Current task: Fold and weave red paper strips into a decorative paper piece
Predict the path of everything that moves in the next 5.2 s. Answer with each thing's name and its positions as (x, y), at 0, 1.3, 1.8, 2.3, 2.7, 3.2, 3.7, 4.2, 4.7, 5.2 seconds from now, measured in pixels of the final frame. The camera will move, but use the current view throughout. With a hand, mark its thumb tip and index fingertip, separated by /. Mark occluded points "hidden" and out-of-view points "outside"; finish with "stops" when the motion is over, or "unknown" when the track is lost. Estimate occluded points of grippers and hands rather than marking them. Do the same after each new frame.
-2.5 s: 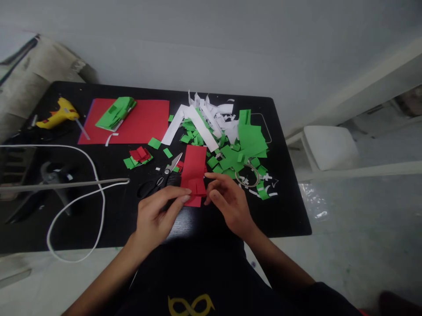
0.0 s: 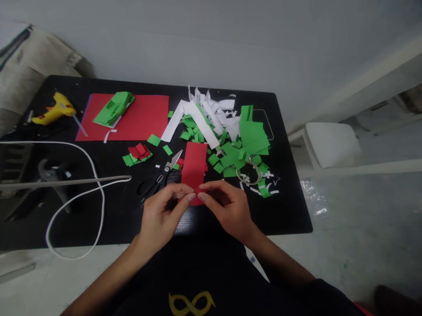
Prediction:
folded red paper piece: (196, 192) (196, 196) (195, 195) (195, 195) (196, 194) (195, 194) (192, 195) (196, 194) (199, 195) (206, 180)
left hand: (191, 195)/(193, 194) (192, 197)/(195, 197) (190, 195)/(192, 195) (191, 196)/(193, 198) (190, 196)/(192, 197) (191, 194)/(190, 199) (190, 187)/(188, 196) (195, 198)/(194, 196) (181, 189)/(185, 183) (158, 186)/(152, 182)
right hand: (199, 196)/(198, 191) (196, 198)/(196, 196) (198, 197)/(198, 195) (198, 198)/(197, 196) (198, 196)/(197, 196) (195, 197)/(197, 195) (202, 200)/(194, 190) (198, 193)/(204, 191) (200, 199)/(198, 186) (209, 181)/(212, 175)

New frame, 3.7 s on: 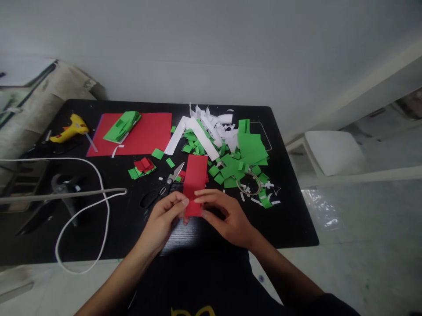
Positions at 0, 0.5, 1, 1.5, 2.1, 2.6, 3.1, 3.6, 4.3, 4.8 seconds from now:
folded red paper piece: (193, 206) (197, 206) (200, 206) (206, 192) (214, 184) (216, 181) (214, 182) (214, 186) stops
black-handled scissors: (167, 184) (167, 184) (167, 184) (166, 185) (169, 189) (179, 208) (185, 206) (189, 206) stops
left hand: (191, 199)/(189, 208) (197, 210)/(196, 207) (183, 201)/(187, 194) (161, 198)/(155, 194) (162, 211)/(159, 205) (182, 231)/(170, 222) (182, 219)/(170, 223) (186, 218)/(173, 221) (186, 214)/(171, 222) (182, 215)/(172, 224)
right hand: (203, 211)/(195, 202) (199, 205)/(205, 203) (201, 210)/(199, 198) (210, 193)/(212, 186) (216, 186)/(221, 179) (218, 184)/(224, 177) (216, 185)/(223, 179) (214, 189)/(220, 181) stops

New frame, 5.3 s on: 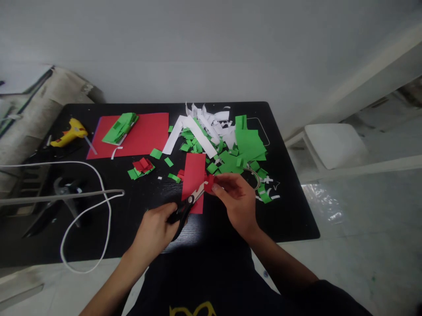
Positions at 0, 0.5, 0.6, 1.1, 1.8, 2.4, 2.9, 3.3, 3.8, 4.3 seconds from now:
folded red paper piece: (210, 183) (210, 185) (210, 185) (206, 187) (195, 199) stops
black-handled scissors: (188, 203) (170, 190) (169, 188) (166, 186) stops
left hand: (182, 215)/(173, 224) (174, 204)/(161, 211) (167, 202)/(158, 205) (158, 200)/(152, 195) (186, 205)/(183, 189) (189, 202)/(186, 196) (192, 202)/(187, 204) (183, 197)/(179, 201) (185, 197)/(180, 199) (187, 200)/(180, 196)
right hand: (211, 185)/(216, 178) (212, 186)/(214, 176) (212, 187)/(213, 176) (207, 190)/(209, 181) (194, 206)/(196, 193) (199, 204)/(198, 192) (200, 201)/(200, 193) (205, 198)/(205, 188) (205, 198)/(203, 191) (203, 200)/(202, 192)

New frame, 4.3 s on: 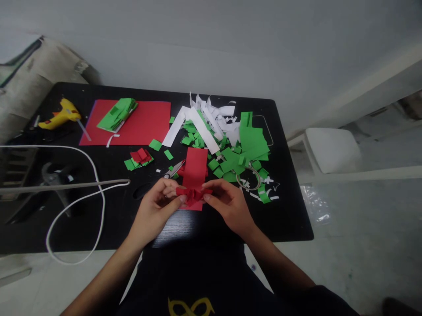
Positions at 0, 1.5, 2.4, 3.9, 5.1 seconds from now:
folded red paper piece: (192, 195) (193, 186) (193, 191) (188, 199) (206, 186)
left hand: (187, 195)/(180, 191) (196, 202)/(189, 203) (183, 197)/(190, 193) (182, 197)/(186, 199) (157, 194)/(151, 190)
right hand: (203, 197)/(203, 189) (198, 198)/(205, 180) (197, 201)/(203, 188) (189, 214)/(194, 195) (206, 189)/(209, 178)

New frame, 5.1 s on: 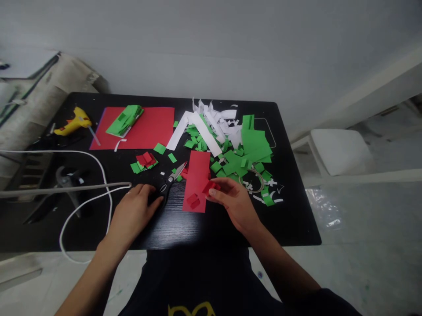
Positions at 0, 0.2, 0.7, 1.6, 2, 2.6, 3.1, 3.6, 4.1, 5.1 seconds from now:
folded red paper piece: (209, 188) (210, 187) (208, 188) (214, 179) stops
black-handled scissors: (167, 183) (167, 181) (172, 186) (178, 201) (186, 204) (190, 200) stops
small red paper offcut: (185, 166) (184, 161) (194, 166) (198, 168) stops
left hand: (162, 197)/(156, 193) (163, 198)/(155, 195) (163, 202)/(159, 196) (177, 223)/(163, 224) (183, 221)/(171, 224) (183, 215)/(172, 221) (181, 215)/(171, 222) (187, 215)/(175, 220) (186, 213)/(177, 218) (185, 212)/(172, 222)
right hand: (209, 191)/(212, 181) (210, 190)/(213, 181) (209, 190)/(211, 180) (216, 181)/(220, 172) (214, 184)/(218, 173) (210, 187)/(214, 175) stops

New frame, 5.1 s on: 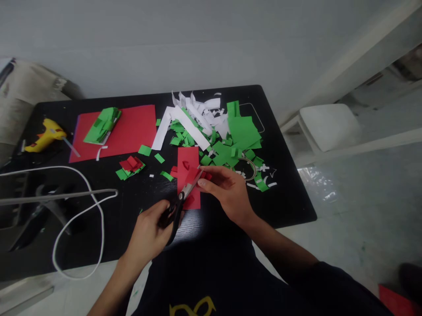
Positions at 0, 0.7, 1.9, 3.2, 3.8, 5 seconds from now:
folded red paper piece: (201, 176) (203, 177) (198, 180) (184, 194) (186, 198) (185, 208)
black-handled scissors: (179, 199) (179, 199) (160, 185) stops
left hand: (180, 212)/(167, 224) (178, 213)/(167, 225) (159, 198)/(148, 194) (180, 199)/(181, 193) (184, 201)/(183, 197) (176, 203)/(177, 215)
right hand: (197, 183)/(200, 169) (197, 184)/(201, 169) (200, 180)/(199, 170) (187, 195)/(183, 194) (186, 199)/(187, 196) (183, 213)/(180, 196)

